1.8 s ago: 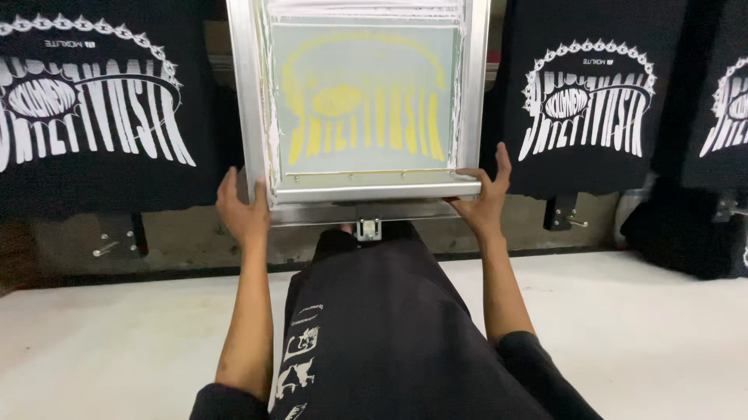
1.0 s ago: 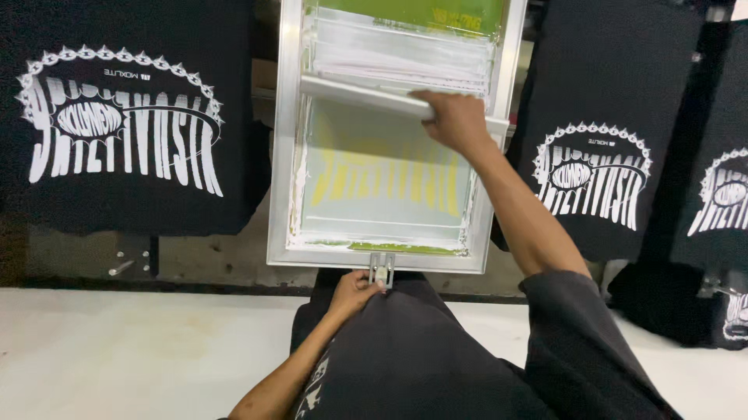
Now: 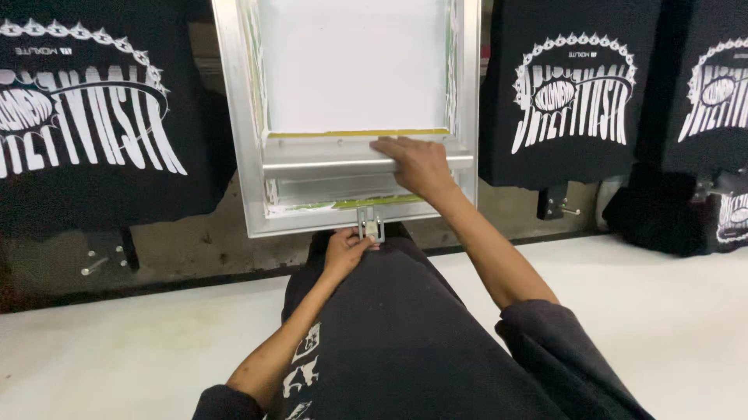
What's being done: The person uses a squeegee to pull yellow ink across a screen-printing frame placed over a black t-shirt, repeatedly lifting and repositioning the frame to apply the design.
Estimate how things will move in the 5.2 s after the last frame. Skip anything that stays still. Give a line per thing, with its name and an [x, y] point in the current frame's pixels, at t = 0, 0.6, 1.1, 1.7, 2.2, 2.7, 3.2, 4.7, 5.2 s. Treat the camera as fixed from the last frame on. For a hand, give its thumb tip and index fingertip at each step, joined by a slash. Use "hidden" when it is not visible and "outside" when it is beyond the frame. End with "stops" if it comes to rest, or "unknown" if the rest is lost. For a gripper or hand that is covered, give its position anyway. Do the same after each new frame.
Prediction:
metal squeegee with yellow blade: [365, 154] [368, 198] [364, 195] [360, 123] [364, 126] [368, 181] [365, 206] [366, 14] [366, 195]
left hand: [373, 240]/[369, 233] [376, 237]/[376, 240] [299, 229]/[291, 188] [315, 145]/[289, 125] [289, 153]/[285, 125] [306, 200]/[292, 181] [321, 231]/[297, 214] [281, 20]/outside [298, 223]/[299, 197]
right hand: [403, 168]/[376, 146] [396, 212]/[376, 190] [439, 207]/[424, 181] [429, 121]/[423, 105] [451, 146]/[441, 120] [435, 188]/[433, 161] [431, 200]/[425, 189] [435, 32]/[440, 15] [438, 210]/[424, 184]

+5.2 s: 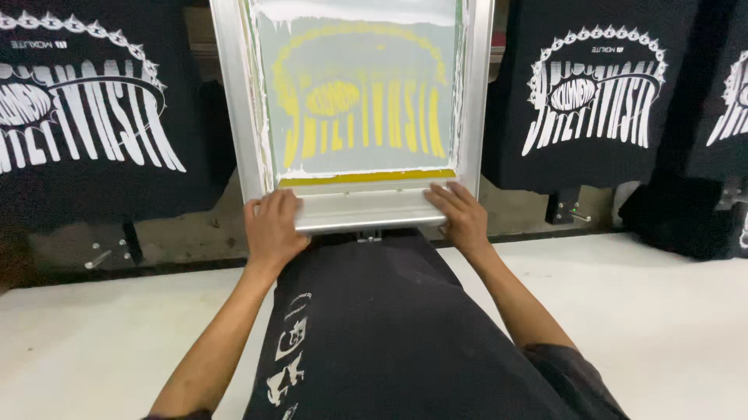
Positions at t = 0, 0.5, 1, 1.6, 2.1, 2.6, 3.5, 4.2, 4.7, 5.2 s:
metal squeegee with yellow blade: [367, 203] [365, 198] [362, 101] [367, 191] [370, 196] [368, 192] [363, 35] [361, 77] [367, 171] [371, 194]
left hand: [297, 231]/[298, 205] [303, 223]/[288, 197] [300, 113]/[285, 105] [289, 219]/[290, 193] [306, 221]/[289, 196] [309, 218]/[293, 198] [264, 54]/[266, 27] [288, 100]/[277, 73] [294, 200]/[288, 175] [254, 178]/[231, 170]
right hand: [441, 219]/[426, 193] [447, 218]/[428, 186] [436, 100]/[429, 86] [449, 212]/[431, 179] [445, 211]/[430, 181] [439, 189]/[429, 178] [448, 44]/[443, 20] [436, 90]/[433, 66] [452, 187]/[434, 154] [436, 199]/[453, 181]

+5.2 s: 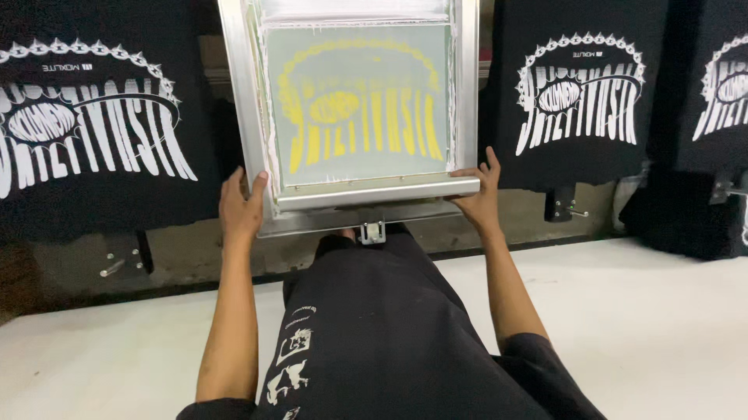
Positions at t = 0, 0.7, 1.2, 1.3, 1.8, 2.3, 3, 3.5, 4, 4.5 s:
aluminium screen-printing frame: [356, 76] [346, 63] [320, 40] [321, 41] [311, 49] [306, 42] [313, 55] [315, 50] [321, 49] [320, 53]
metal squeegee with yellow blade: [376, 190] [370, 215] [349, 198] [347, 196] [331, 193] [327, 176] [325, 175] [323, 172] [321, 129] outside
left hand: [265, 175]/[243, 171] [226, 190]/[226, 186] [194, 173]/[199, 171] [193, 170]/[198, 169] [193, 170]/[200, 175] [192, 151]/[191, 153] [201, 151]/[195, 151] [217, 211]/[202, 214] [338, 225]/[333, 217] [330, 222]/[332, 221]
right hand: [439, 191]/[454, 173] [443, 208]/[456, 193] [431, 188]/[443, 174] [427, 189]/[439, 174] [410, 190]/[421, 171] [400, 173]/[414, 155] [392, 171]/[407, 155] [394, 179]/[385, 154] [362, 142]/[334, 117] outside

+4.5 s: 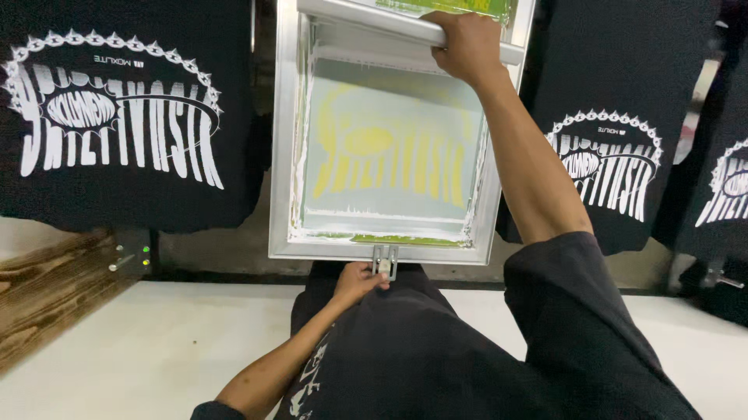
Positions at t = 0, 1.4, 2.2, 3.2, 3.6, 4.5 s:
metal squeegee with yellow blade: [407, 33] [431, 97] [419, 86] [425, 126] [420, 50] [392, 238]
right hand: [441, 43]/[424, 19] [464, 104]/[441, 82] [453, 97]/[437, 73] [452, 162]/[454, 132] [457, 65]/[436, 39] [418, 260]/[401, 237]

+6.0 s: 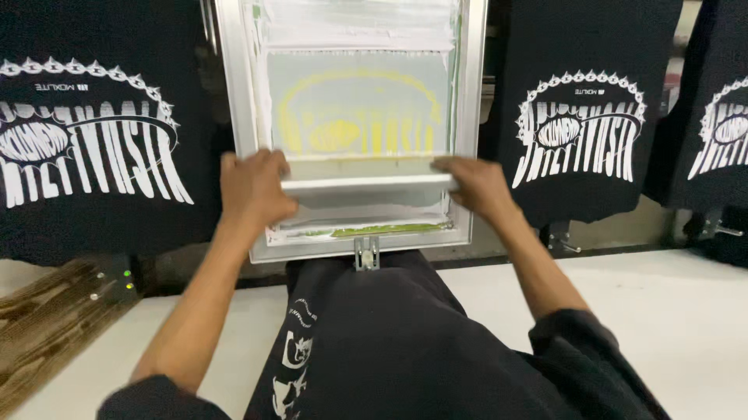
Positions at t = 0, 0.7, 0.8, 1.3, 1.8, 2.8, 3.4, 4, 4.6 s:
metal squeegee with yellow blade: [367, 174] [361, 236] [361, 241] [361, 114] [356, 32] [368, 211] [359, 230] [364, 109] [366, 218]
left hand: [301, 204]/[283, 176] [301, 260]/[288, 236] [292, 268]/[286, 241] [302, 123]/[280, 120] [278, 49]/[264, 24] [309, 237]/[291, 215] [317, 255]/[294, 238] [279, 133]/[273, 105] [311, 242]/[290, 217]
right hand: [452, 191]/[436, 167] [442, 252]/[420, 225] [444, 262]/[420, 233] [433, 132]/[428, 106] [441, 36]/[426, 9] [437, 224]/[431, 200] [427, 228]/[419, 215] [442, 124]/[439, 100] [439, 234]/[432, 205]

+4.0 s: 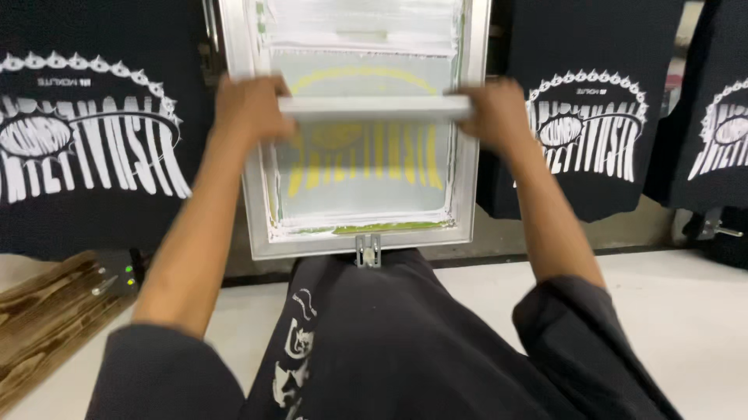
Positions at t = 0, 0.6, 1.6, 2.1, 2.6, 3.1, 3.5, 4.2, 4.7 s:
aluminium screen-printing frame: [362, 96] [362, 96] [362, 96] [362, 96] [362, 96] [362, 96] [362, 99] [353, 96] [295, 78]
metal squeegee with yellow blade: [372, 108] [372, 217] [369, 194] [371, 136] [368, 161] [376, 165] [377, 225] [376, 260] [332, 256]
left hand: [287, 132]/[280, 103] [317, 240]/[296, 215] [326, 220]/[296, 199] [298, 163]/[287, 128] [317, 180]/[294, 165] [296, 194]/[295, 166] [314, 250]/[286, 195] [224, 227]/[224, 225] [162, 220]/[167, 220]
right hand: [449, 124]/[446, 100] [444, 233]/[437, 205] [437, 198]/[431, 179] [458, 158]/[448, 126] [423, 169]/[432, 149] [461, 181]/[446, 157] [456, 226]/[458, 217] [446, 259]/[462, 248] [417, 259]/[428, 230]

